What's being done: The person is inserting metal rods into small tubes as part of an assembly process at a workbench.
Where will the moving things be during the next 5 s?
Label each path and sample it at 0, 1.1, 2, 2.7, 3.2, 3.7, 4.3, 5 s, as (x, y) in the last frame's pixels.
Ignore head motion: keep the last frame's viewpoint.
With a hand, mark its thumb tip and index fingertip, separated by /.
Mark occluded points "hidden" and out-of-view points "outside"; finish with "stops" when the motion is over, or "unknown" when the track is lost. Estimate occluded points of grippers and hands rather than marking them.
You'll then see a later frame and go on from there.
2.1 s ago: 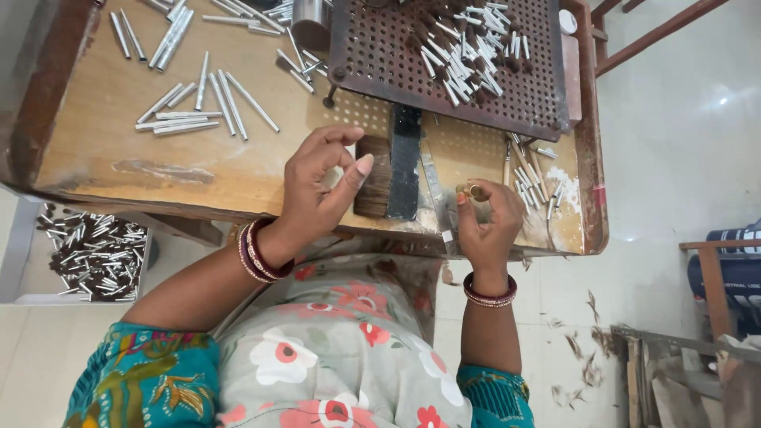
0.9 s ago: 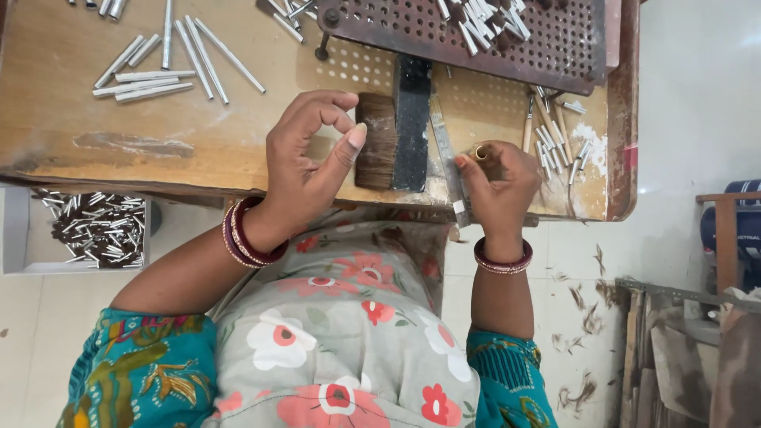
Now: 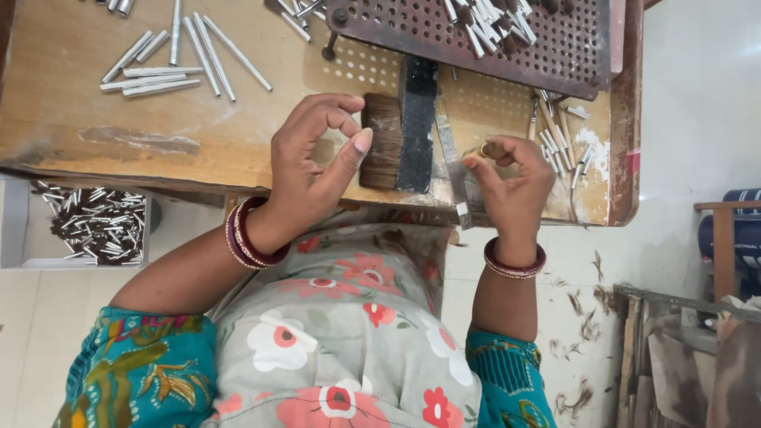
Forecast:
short silver ferrule tube: hidden hidden hidden hidden hidden (456, 232) (442, 212) (438, 213)
tuft of brown bristles: hidden (470, 192) (523, 191) (515, 192) (508, 198) (475, 205) (459, 213) (459, 218)
left hand: (366, 135)/(353, 133) (457, 196)/(453, 195) outside unknown
right hand: (467, 152)/(489, 146) (486, 215)/(487, 188) (538, 204)/(540, 191) (528, 204)/(530, 194) (518, 206)/(520, 196) (484, 216)/(485, 204) (473, 219)/(469, 208) (440, 250)/(464, 192)

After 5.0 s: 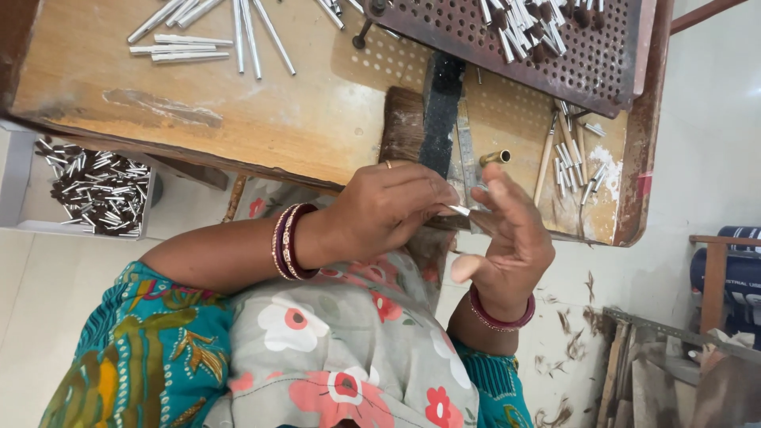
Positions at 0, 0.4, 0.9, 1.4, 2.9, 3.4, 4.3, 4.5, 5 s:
wooden stick with metal tip: (545, 164) (545, 164) (545, 164) (550, 143) (539, 155) stops
short silver ferrule tube: (459, 210) (451, 207) (463, 216) (405, 156) (460, 220) (453, 231) (459, 211) (462, 220) (453, 230)
tuft of brown bristles: (480, 218) (481, 215) (439, 181) (401, 149) (458, 210) (461, 206) (466, 198) (469, 206) hidden
left hand: (438, 211)/(451, 197) (442, 211)/(449, 198) (443, 218)/(450, 208) (413, 169)/(412, 162) (458, 228)/(460, 210) (443, 206)/(442, 206) (457, 220)/(467, 225) (458, 227)/(467, 229) (446, 208)/(452, 206)
right hand: (461, 246)/(488, 192) (470, 253)/(504, 192) (462, 264)/(492, 196) (534, 158)/(551, 158) (452, 235)/(463, 213) (446, 241)/(453, 225) (423, 246)/(434, 229) (445, 239)/(456, 218) (444, 237)/(452, 222)

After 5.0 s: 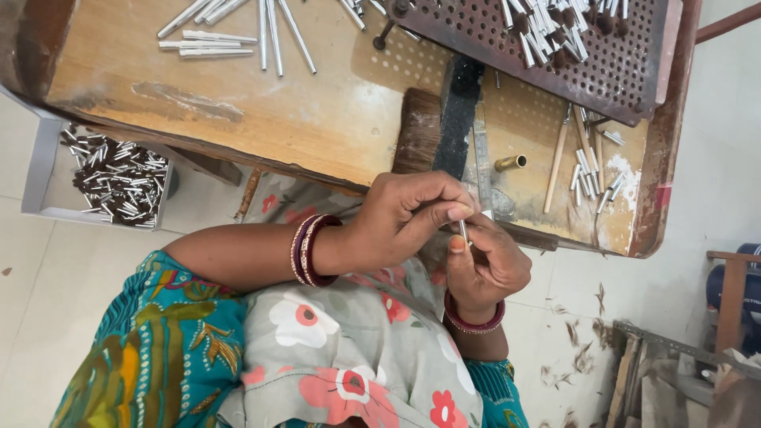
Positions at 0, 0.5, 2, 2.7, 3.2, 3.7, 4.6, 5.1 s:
short silver ferrule tube: (464, 232) (453, 235) (483, 257) hidden hidden hidden hidden hidden
tuft of brown bristles: hidden hidden hidden hidden hidden (421, 175) (483, 219) hidden
left hand: (459, 209)/(464, 207) (454, 205)/(448, 213) (432, 267)/(450, 239) (397, 155)/(406, 114) (393, 144)/(384, 96) (410, 182)/(406, 170) (463, 214)/(449, 216) (506, 172)/(543, 120)
right hand: (454, 238)/(462, 224) (445, 237)/(453, 230) (490, 264)/(490, 256) (528, 139)/(539, 125) (421, 178)/(426, 172) (426, 171)/(434, 173) (514, 218)/(515, 209) (528, 162)/(525, 165)

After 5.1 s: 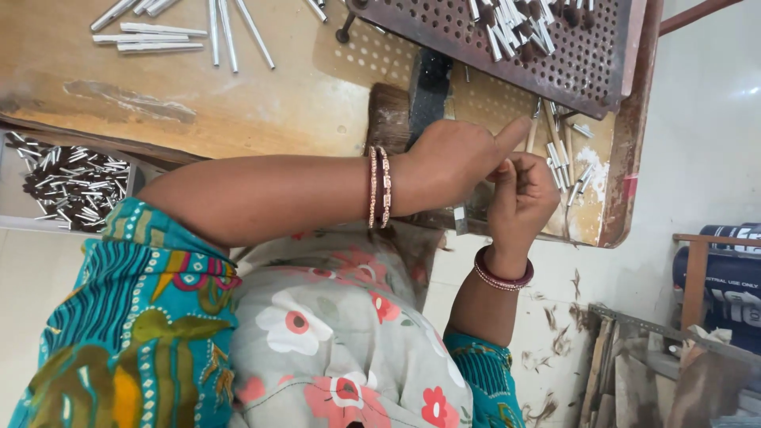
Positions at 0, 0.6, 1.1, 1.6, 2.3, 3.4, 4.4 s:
small brass tube: hidden hidden (493, 164) (507, 182) (507, 170) (491, 171) (491, 171)
tuft of brown bristles: hidden hidden hidden hidden hidden (506, 166) (481, 208)
left hand: (485, 169)/(519, 117) (479, 169)/(530, 97) (396, 130)/(378, 120) (390, 128)/(374, 104) (378, 130)/(367, 123) (411, 155)/(407, 133) (479, 208)/(470, 207)
right hand: (507, 159)/(504, 162) (466, 196)/(527, 141) (473, 165)/(492, 158) (473, 172)/(496, 172) (472, 166)/(493, 166) (526, 170)/(522, 173) (484, 210)/(488, 205)

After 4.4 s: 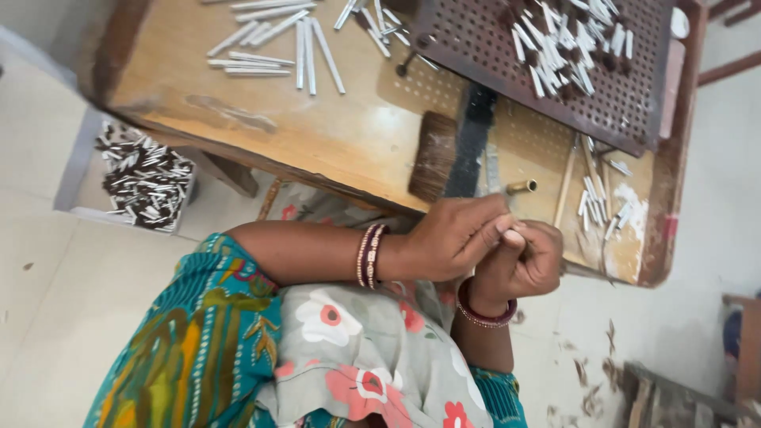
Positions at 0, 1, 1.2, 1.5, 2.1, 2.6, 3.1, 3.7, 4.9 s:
wooden stick with metal tip: (566, 184) (566, 184) (566, 184) (566, 184) (566, 184) (566, 184) (566, 184) (566, 184) (482, 237)
short silver ferrule tube: hidden hidden hidden hidden (486, 242) (487, 246) (481, 243) (481, 254) (452, 167)
tuft of brown bristles: (509, 228) (541, 243) (537, 249) (540, 253) (500, 249) (501, 253) (503, 251) (499, 261) hidden
left hand: (507, 227)/(499, 227) outside outside (394, 42)/(415, 19) (466, 245)/(475, 232) (463, 245)/(478, 233) (462, 243)/(472, 232) (469, 258)/(474, 246) (449, 178)/(453, 178)
right hand: (512, 231)/(515, 228) (553, 252)/(550, 246) (550, 256)/(548, 248) (550, 262)/(548, 253) (519, 258)/(512, 244) (506, 259)/(509, 250) (475, 288)/(508, 222) (471, 315)/(524, 239) (489, 250)/(499, 247)

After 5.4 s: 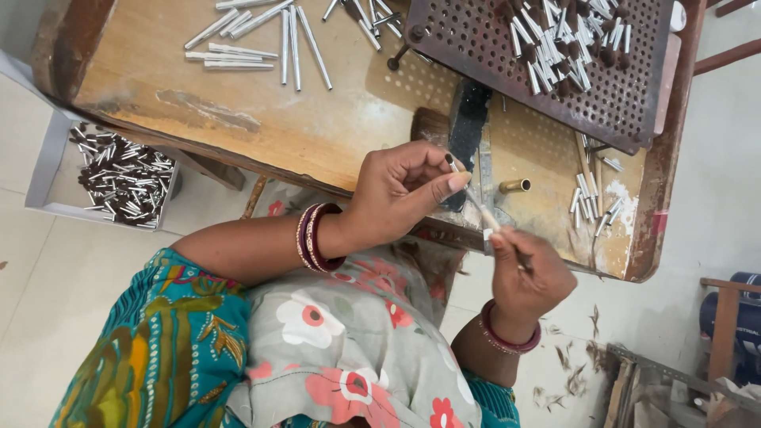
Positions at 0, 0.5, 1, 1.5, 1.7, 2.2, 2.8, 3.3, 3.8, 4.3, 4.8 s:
wooden stick with metal tip: (491, 222) (551, 167) stops
short silver ferrule tube: (454, 168) (481, 228) (471, 238) (479, 233) (482, 238) (493, 259) (519, 221) hidden hidden hidden hidden
tuft of brown bristles: (449, 158) (481, 219) (483, 219) (485, 218) (488, 223) (492, 244) (510, 204) hidden hidden hidden hidden
tuft of brown bristles: hidden hidden hidden hidden hidden hidden hidden hidden hidden (433, 176) (476, 204)
left hand: (457, 178)/(452, 178) (479, 231)/(478, 219) (471, 207)/(464, 213) (478, 239)/(470, 233) (482, 247)/(473, 241) (443, 280)/(454, 250) (458, 268)/(455, 245) (420, 166)/(435, 123) (413, 157)/(415, 119) (422, 185)/(420, 172) (470, 208)/(458, 202)
right hand: (502, 227)/(516, 225) (477, 243)/(481, 229) (467, 248)/(473, 238) (457, 251)/(466, 250) (463, 276)/(477, 264) (497, 267)/(497, 262) (527, 224)/(530, 217) (465, 191)/(476, 181) (434, 176)/(438, 170) (440, 176)/(450, 178) (477, 207)/(490, 210)

